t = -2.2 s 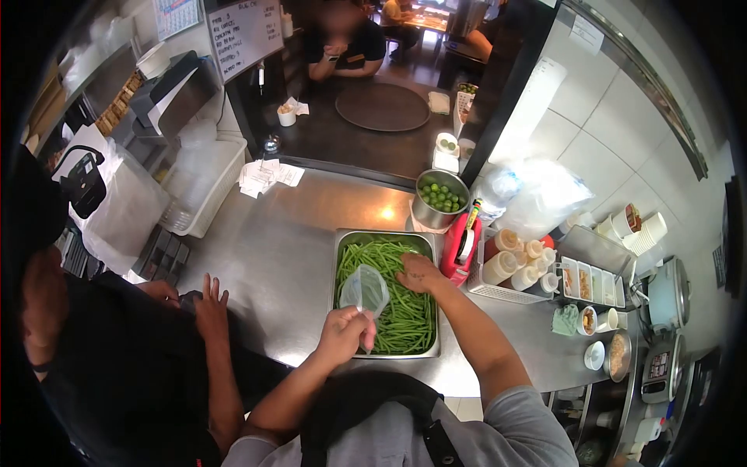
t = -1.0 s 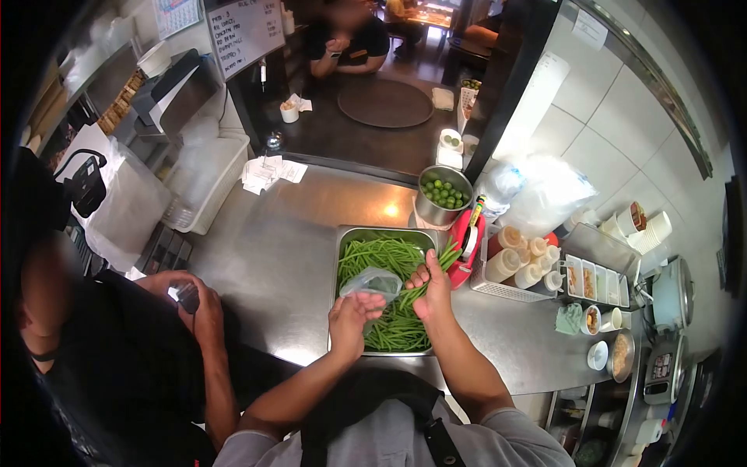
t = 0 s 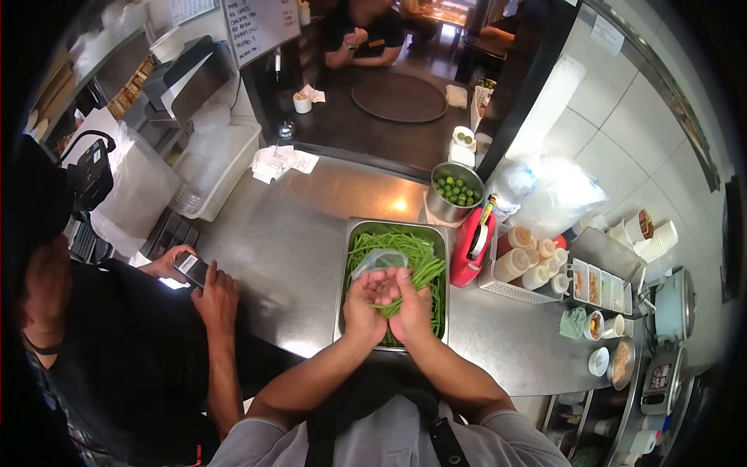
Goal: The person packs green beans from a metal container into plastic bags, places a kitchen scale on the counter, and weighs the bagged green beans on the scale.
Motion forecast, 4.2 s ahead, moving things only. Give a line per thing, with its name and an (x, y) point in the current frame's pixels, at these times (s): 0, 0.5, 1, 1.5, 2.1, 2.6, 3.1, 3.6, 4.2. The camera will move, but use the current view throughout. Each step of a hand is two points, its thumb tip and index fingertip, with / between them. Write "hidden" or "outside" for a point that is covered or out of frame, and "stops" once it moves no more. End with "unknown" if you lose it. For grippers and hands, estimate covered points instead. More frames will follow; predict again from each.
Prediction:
clear plastic bag: (378, 265) (378, 278) (352, 301) (336, 301) (373, 308) (387, 301) stops
bunch of green beans: (412, 286) (421, 285) (415, 299) (418, 311) (395, 304) (396, 306) (400, 309) (398, 309) (381, 293)
left hand: (362, 273)/(380, 277) (365, 284)/(373, 296) (327, 268)/(301, 262) (303, 302)/(309, 290) (377, 279)/(374, 279) (417, 316)/(416, 312) (419, 332)/(423, 322) (404, 349)/(394, 349) (413, 347)/(405, 349)
right hand: (403, 270)/(397, 277) (410, 293)/(404, 302) (403, 308)/(408, 312) (403, 318)/(409, 323) (389, 317)/(390, 311) (411, 331)/(412, 332) (408, 328)/(407, 333) (410, 310)/(406, 309) (377, 307)/(381, 298)

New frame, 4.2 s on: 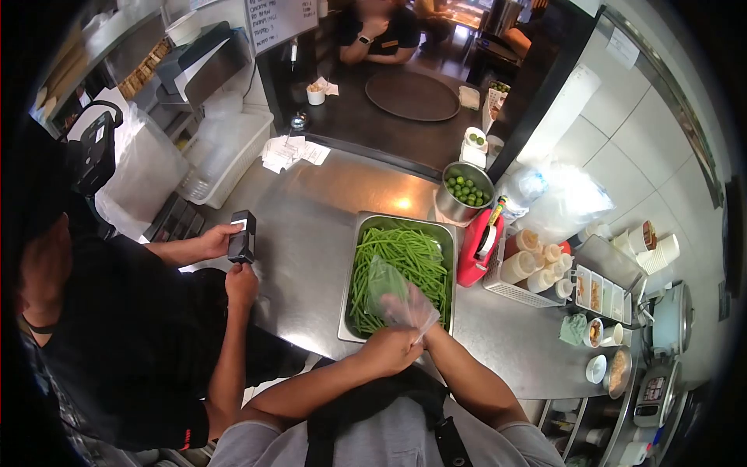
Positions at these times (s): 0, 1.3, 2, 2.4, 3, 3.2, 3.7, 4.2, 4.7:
clear plastic bag: (400, 297) (385, 285) (383, 269) (376, 263) (374, 280) (377, 279) (385, 280) (395, 289) (393, 292)
bunch of green beans: hidden hidden hidden hidden hidden (413, 272) (430, 262) (449, 268) (454, 275)
left hand: (421, 343)/(412, 345) (391, 297)/(390, 311) (354, 256)/(360, 270) (342, 258)/(351, 270) (343, 274)/(349, 287) (346, 274)/(351, 288) (362, 276)/(366, 290) (368, 281)/(370, 294) (364, 284)/(367, 293)
right hand: (385, 302)/(389, 293) (385, 312)/(384, 313) (424, 328)/(429, 316) (428, 295)/(433, 285) (399, 290)/(415, 272) (410, 280)/(420, 273) (429, 272)/(424, 263) (436, 268)/(434, 264) (449, 261)/(448, 269)

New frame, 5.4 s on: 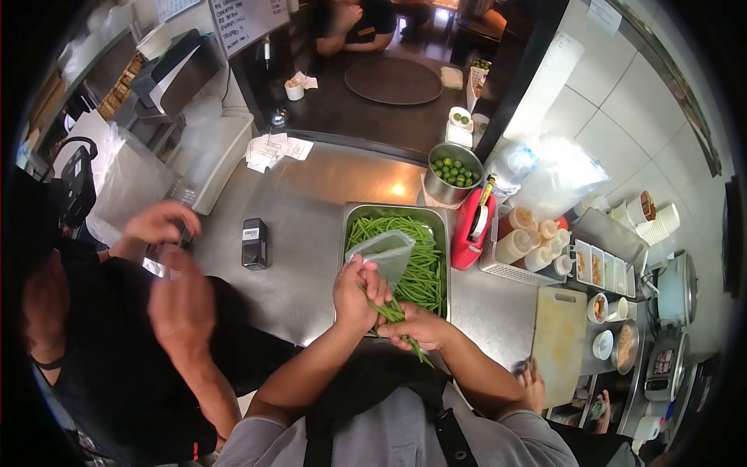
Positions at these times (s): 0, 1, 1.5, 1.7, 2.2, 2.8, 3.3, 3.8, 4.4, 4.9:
clear plastic bag: (384, 258) (396, 262) (394, 244) (391, 257) (391, 267) (388, 273) (386, 290) (380, 294) (367, 298) (365, 295)
bunch of green beans: (400, 323) (403, 305) (394, 314) (399, 322) (392, 332) (436, 296) (396, 300) (403, 305) (368, 299) (364, 295)
left hand: (355, 257)/(372, 266) (371, 250)/(383, 260) (399, 246)/(410, 255) (410, 273)/(415, 285) (406, 289)/(415, 303) (374, 274)/(369, 276) (379, 273)/(383, 270) (410, 314)/(410, 306) (414, 318)/(411, 311) (410, 321)/(407, 310)
right hand: (381, 331)/(384, 325) (387, 304)/(387, 299) (377, 318)/(373, 316) (381, 322)/(376, 319) (379, 346)/(371, 337) (417, 301)/(412, 297) (389, 316)/(386, 298) (404, 306)/(401, 313) (384, 296)/(379, 293) (383, 279)/(381, 278)

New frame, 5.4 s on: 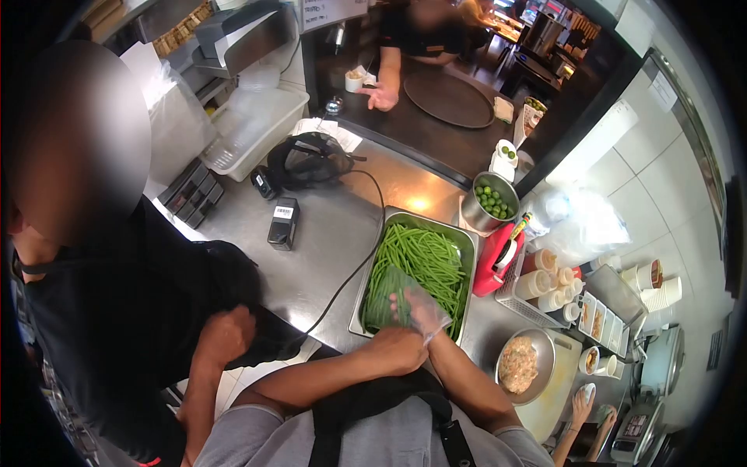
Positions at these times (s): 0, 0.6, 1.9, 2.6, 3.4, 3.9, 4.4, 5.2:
clear plastic bag: (405, 304) (405, 301) hidden (432, 311) (415, 305) (410, 309) (432, 295) (414, 316)
right hand: (405, 288)/(399, 286) (407, 316)/(408, 304) unknown

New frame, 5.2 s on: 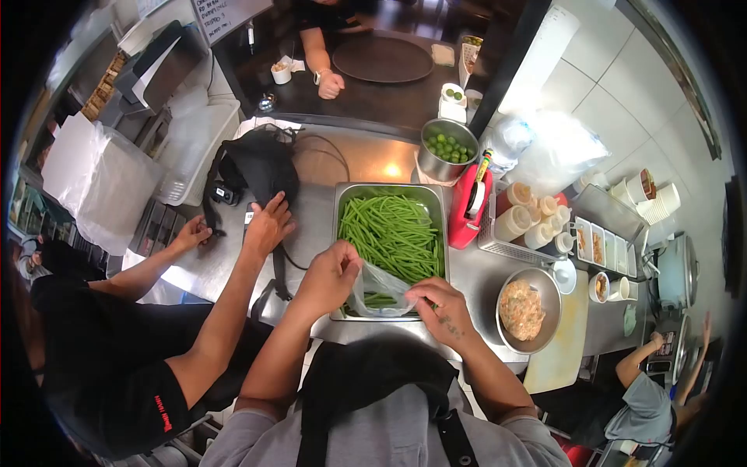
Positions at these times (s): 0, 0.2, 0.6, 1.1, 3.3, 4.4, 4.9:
clear plastic bag: (379, 291) (382, 283) (379, 270) (401, 284) hidden hidden hidden
left hand: (360, 266)/(354, 266) (354, 254)/(351, 256) (365, 287)/(349, 235) (371, 294)/(379, 279) unknown
right hand: (418, 301)/(412, 294) (425, 287)/(419, 278) (422, 271)/(418, 265) (405, 294)/(412, 274) unknown

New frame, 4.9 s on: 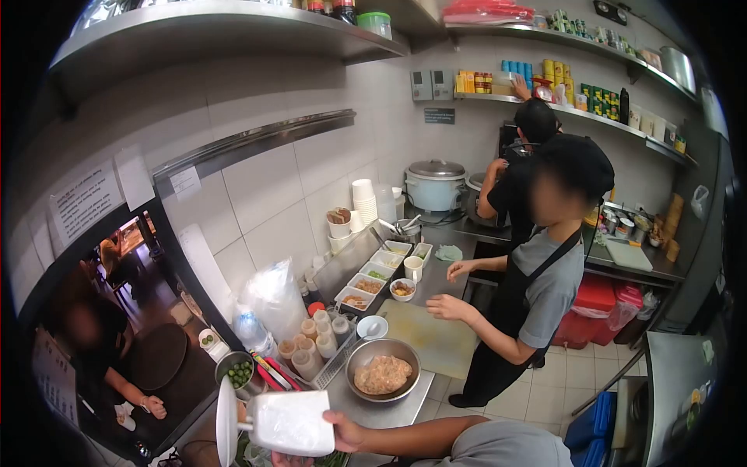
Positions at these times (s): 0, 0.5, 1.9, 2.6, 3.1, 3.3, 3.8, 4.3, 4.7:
white kitchen scale: (280, 424) (276, 447) (317, 392) (312, 400) (321, 398) (326, 396) stops
left hand: outside/(276, 452) outside/(280, 462) (310, 408)/(311, 404) (307, 417)/(304, 411) (317, 414)/(313, 402) (324, 410)/(318, 397) (294, 452)/(292, 444) (268, 466)/(256, 459) outside/(267, 458)
right hand: (326, 412)/(295, 409) (334, 439)/(299, 420) (344, 408)/(350, 388) (342, 418)/(344, 393) (349, 423)/(356, 399) (350, 421)/(357, 398) (357, 423)/(362, 402) (363, 440)/(367, 421) (383, 458)/(391, 440)

